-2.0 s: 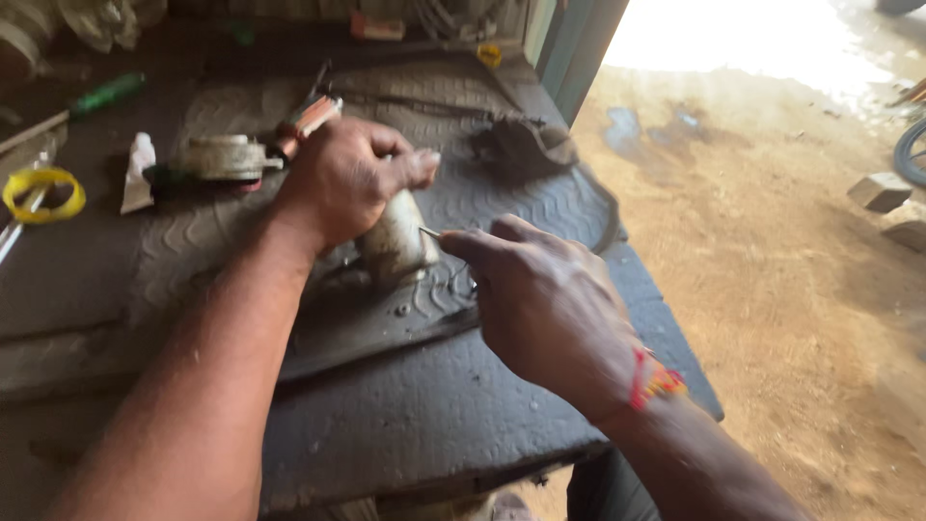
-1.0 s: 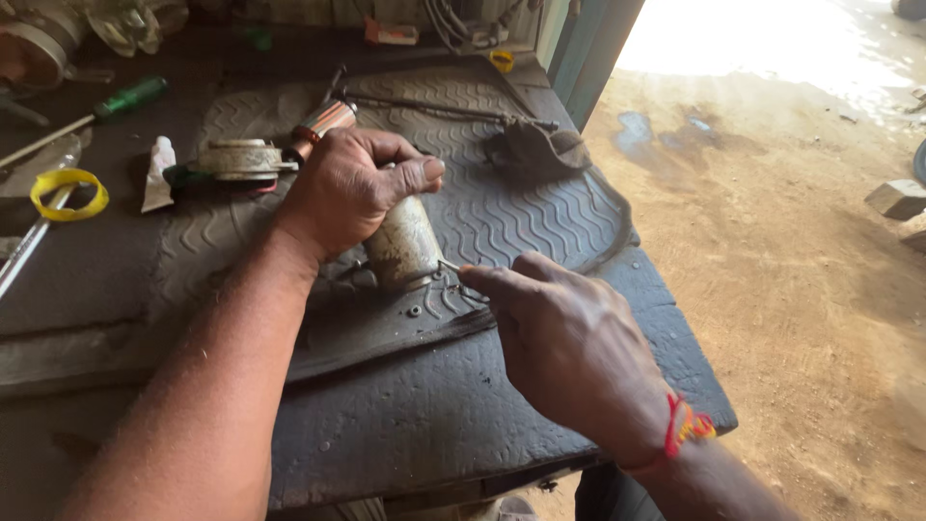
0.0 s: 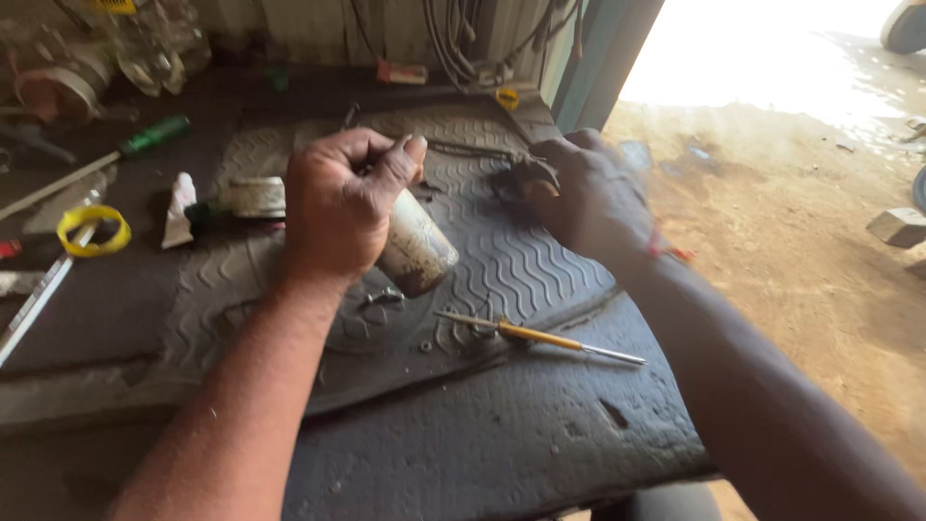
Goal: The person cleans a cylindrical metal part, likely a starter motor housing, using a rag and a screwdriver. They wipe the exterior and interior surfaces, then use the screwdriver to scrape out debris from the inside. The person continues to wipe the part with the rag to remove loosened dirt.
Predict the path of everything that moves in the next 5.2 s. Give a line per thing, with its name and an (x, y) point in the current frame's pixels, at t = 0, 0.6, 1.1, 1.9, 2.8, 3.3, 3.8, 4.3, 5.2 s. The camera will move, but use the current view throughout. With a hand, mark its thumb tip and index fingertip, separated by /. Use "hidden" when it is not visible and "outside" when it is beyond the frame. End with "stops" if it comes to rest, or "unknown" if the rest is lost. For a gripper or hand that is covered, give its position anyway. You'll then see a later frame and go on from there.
cylindrical metal motor housing: (411, 243) (393, 201) (435, 236) (439, 247) (438, 237) (448, 243) (491, 183) (466, 186) (465, 202)
dark dirty rag: (530, 178) (407, 232) (459, 196) (461, 190) (436, 223) (446, 213) (499, 165) (507, 161) (535, 174)
left hand: (422, 144)/(416, 171) (386, 116)/(384, 160) (423, 127)/(415, 171) (424, 160)/(415, 142) (415, 145)/(410, 134) (397, 120)/(413, 117) (515, 240)/(471, 190) (510, 229)/(474, 170) (455, 163)/(464, 158)
right hand: (536, 190)/(538, 163) (413, 249)/(432, 228) (463, 179)/(455, 184) (451, 202)/(439, 193) (450, 205)/(430, 188) (461, 194)/(433, 183) (506, 156)/(516, 135) (509, 156)/(511, 145) (556, 172)/(548, 143)

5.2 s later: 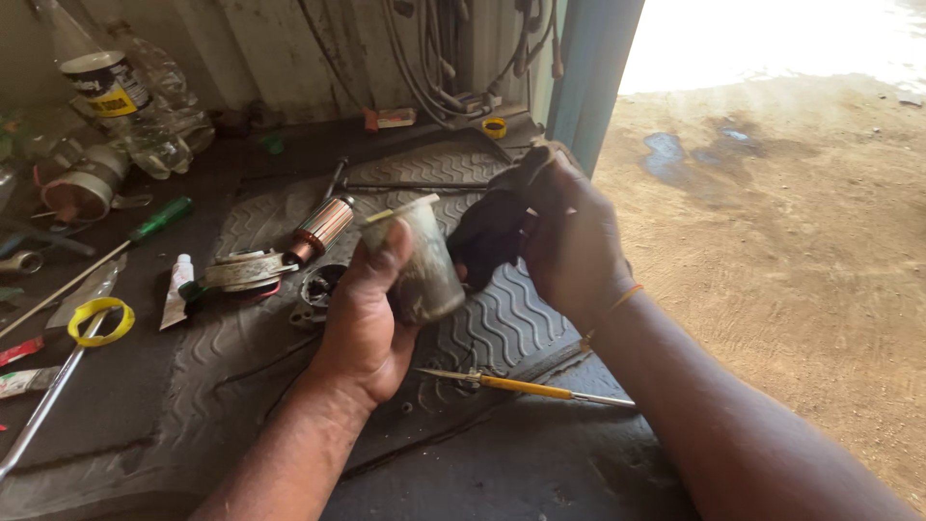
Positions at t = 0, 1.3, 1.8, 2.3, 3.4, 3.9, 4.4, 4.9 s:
cylindrical metal motor housing: (420, 263) (413, 253) (425, 267) (397, 258) (365, 240) (311, 227) (413, 263) (381, 270)
dark dirty rag: (495, 220) (429, 198) (460, 211) (467, 232) (387, 245) (327, 239) (457, 246) (473, 244)
left hand: (395, 231)/(418, 216) (374, 224)/(396, 209) (370, 215)/(409, 200) (298, 217)/(395, 215) (320, 206)/(369, 197) (247, 206)/(330, 186) (351, 215)/(406, 208) (282, 218)/(371, 213)
right hand: (519, 213)/(504, 186) (426, 222)/(419, 171) (461, 205)/(449, 177) (491, 192)/(472, 181) (398, 264)/(400, 205) (366, 304)/(347, 224) (450, 218)/(424, 221) (479, 202)/(502, 159)

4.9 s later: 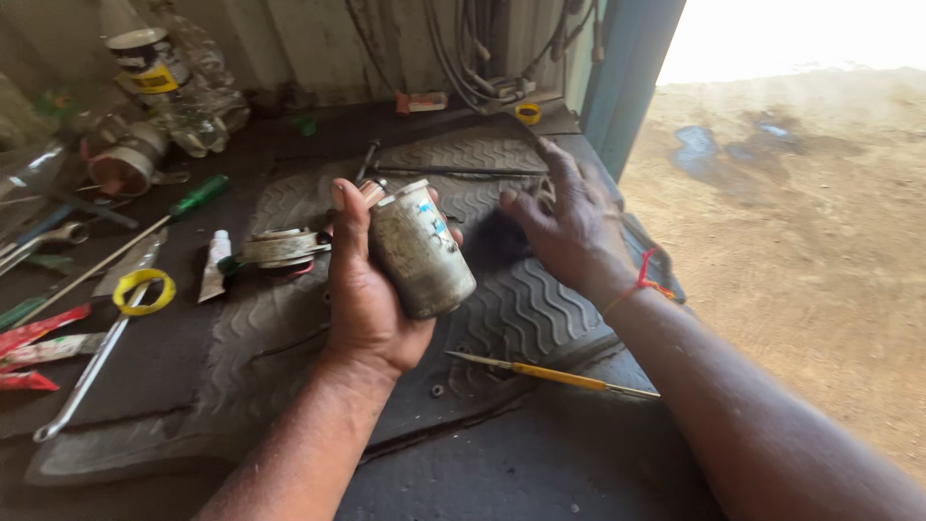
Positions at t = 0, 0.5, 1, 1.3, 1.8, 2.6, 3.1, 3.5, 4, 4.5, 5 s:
cylindrical metal motor housing: (420, 250) (383, 249) (399, 253) (400, 253) (409, 257) (423, 258) (418, 257) (425, 258) (430, 264) (428, 261) (422, 260)
dark dirty rag: (509, 229) (532, 201) stops
left hand: (327, 193)/(410, 193) (290, 191)/(382, 192) (317, 192)/(381, 193) (320, 189)/(398, 195) (351, 197)/(396, 211) (396, 206)/(411, 217) (404, 208)/(408, 201) (416, 209)/(420, 211) (366, 193)/(433, 211) (370, 186)/(430, 212) (357, 182)/(421, 199)
right hand: (515, 188)/(541, 143) (407, 257)/(423, 236) (431, 233)/(447, 240) (454, 211)/(454, 227) (463, 226)/(443, 214) (463, 212)/(466, 213) (446, 226)/(451, 216) (461, 219)/(466, 216) (565, 158)/(559, 159) (655, 155)/(660, 160) (600, 176)/(605, 141)

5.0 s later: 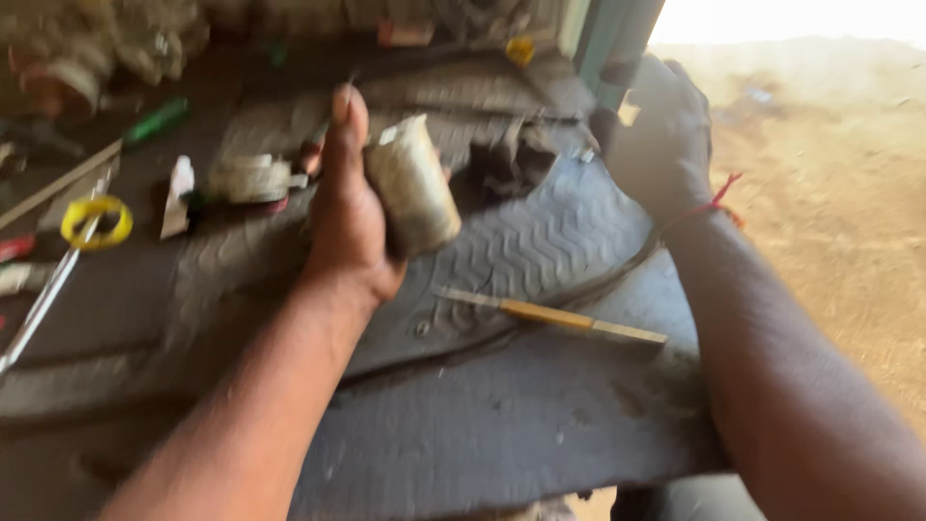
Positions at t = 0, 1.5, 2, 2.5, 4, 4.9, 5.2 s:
cylindrical metal motor housing: (411, 188) (401, 176) (393, 157) (403, 155) (426, 179) hidden hidden
dark dirty rag: (509, 164) (452, 166) (415, 162) (435, 165) (458, 191) (427, 182) (433, 187)
left hand: (340, 89)/(411, 121) (317, 99)/(396, 110) (352, 112)/(337, 85) (375, 113)/(365, 88) (426, 136)/(421, 141) (397, 103)/(400, 117) (416, 113)/(407, 146)
right hand: (604, 113)/(612, 74) (456, 162)/(456, 157) (443, 154)/(434, 118) (392, 228)/(422, 103) (434, 257)/(448, 156) (426, 226)/(434, 106) (411, 207)/(420, 89)

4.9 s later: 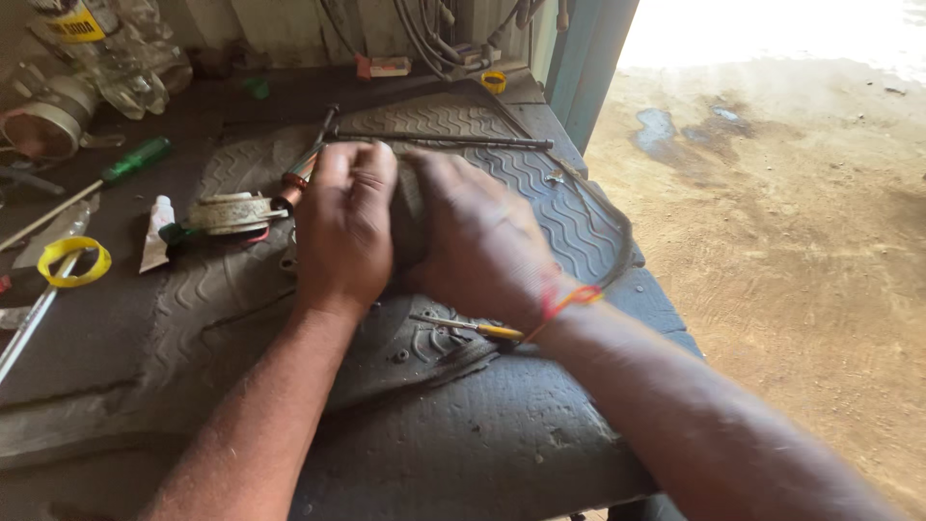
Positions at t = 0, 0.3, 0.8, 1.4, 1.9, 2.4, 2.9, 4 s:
cylindrical metal motor housing: hidden hidden hidden (403, 218) (360, 193) (399, 185) (393, 190) (422, 229)
dark dirty rag: (408, 217) (414, 222) (465, 222) (434, 218) (401, 208) (443, 216) (430, 200) (440, 178)
thin yellow-handled screwdriver: (499, 331) (499, 331) (499, 331) (499, 331) (499, 331) (512, 321) (569, 259) (569, 259)
left hand: (378, 146)/(381, 157) (396, 155)/(389, 183) (438, 179)/(430, 178) (402, 165)/(401, 174) (294, 113)/(344, 151) (304, 130)/(337, 123) (369, 135)/(384, 137) (388, 163)/(409, 175)
right hand: (408, 258)/(414, 146) (394, 241)/(400, 133) (430, 288)/(422, 220) (406, 290)/(392, 192) (390, 247)/(402, 139) (407, 270)/(391, 193) (393, 270)/(407, 149) (445, 145)/(424, 183)

